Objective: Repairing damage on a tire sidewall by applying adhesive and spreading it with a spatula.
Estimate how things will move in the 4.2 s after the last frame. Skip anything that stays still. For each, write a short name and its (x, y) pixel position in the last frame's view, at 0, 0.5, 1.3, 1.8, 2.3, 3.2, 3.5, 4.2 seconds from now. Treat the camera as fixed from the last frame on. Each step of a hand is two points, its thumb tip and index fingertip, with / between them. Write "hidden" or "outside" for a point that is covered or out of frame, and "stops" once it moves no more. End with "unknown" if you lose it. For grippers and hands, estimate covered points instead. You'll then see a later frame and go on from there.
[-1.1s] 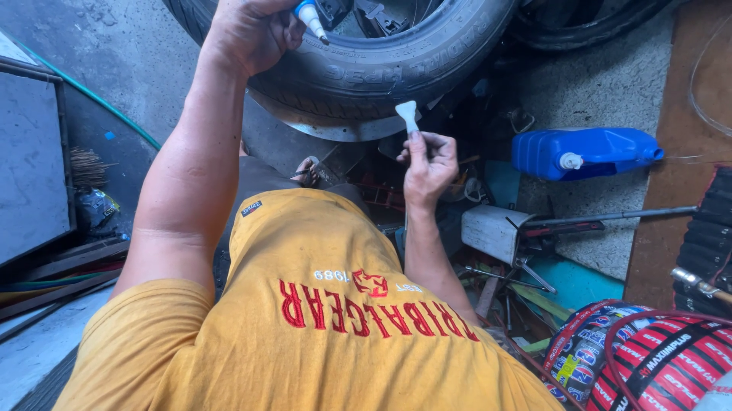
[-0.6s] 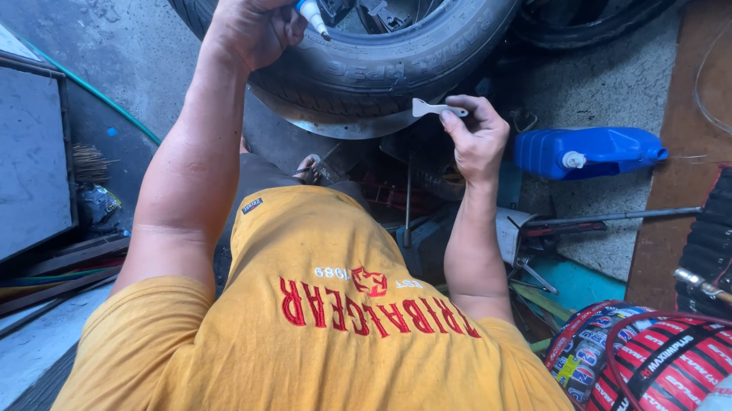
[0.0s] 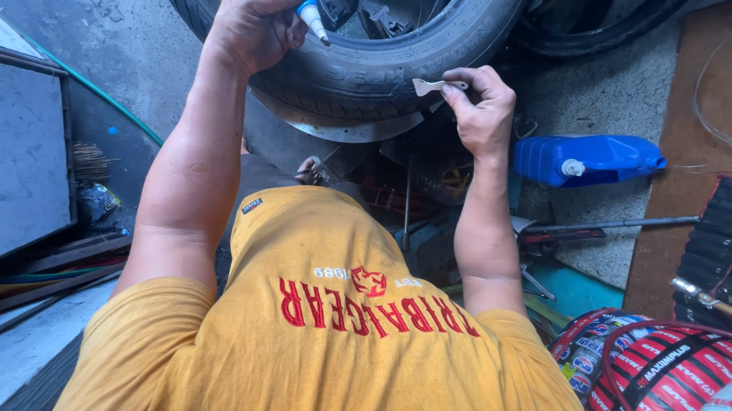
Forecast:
blue adhesive tube: (308, 11) (309, 11) (374, 10) (383, 13) (375, 14) hidden hidden (316, 11)
small white spatula: (437, 87) (433, 87) (432, 91) (436, 90) (442, 85) (415, 97) (434, 100) (415, 101)
left hand: outside outside (391, 18)/(384, 18) (395, 21)/(391, 16) (395, 33)/(390, 24) unknown
right hand: (444, 84)/(444, 75) (441, 87)/(441, 78) (435, 107)/(443, 107) (438, 106)/(448, 107) (447, 104)/(453, 108) (431, 98)/(432, 93) (447, 101)/(449, 95) (411, 117)/(420, 118)

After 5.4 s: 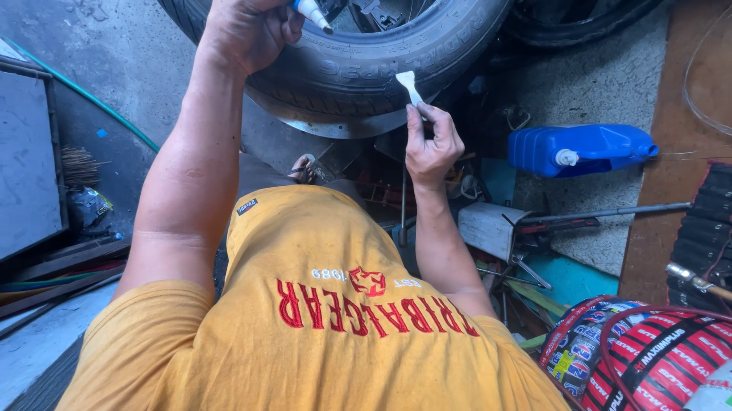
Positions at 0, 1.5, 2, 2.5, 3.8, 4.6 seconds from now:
blue adhesive tube: (307, 7) (301, 8) (301, 7) (300, 7) outside outside
small white spatula: (412, 90) (409, 97) (420, 71) (410, 79) (421, 85) (464, 92)
right hand: (409, 108)/(418, 107) (422, 92)/(418, 84) (431, 63)/(425, 56) (420, 78)/(420, 66) (434, 84)/(433, 72) (470, 109)/(475, 98)

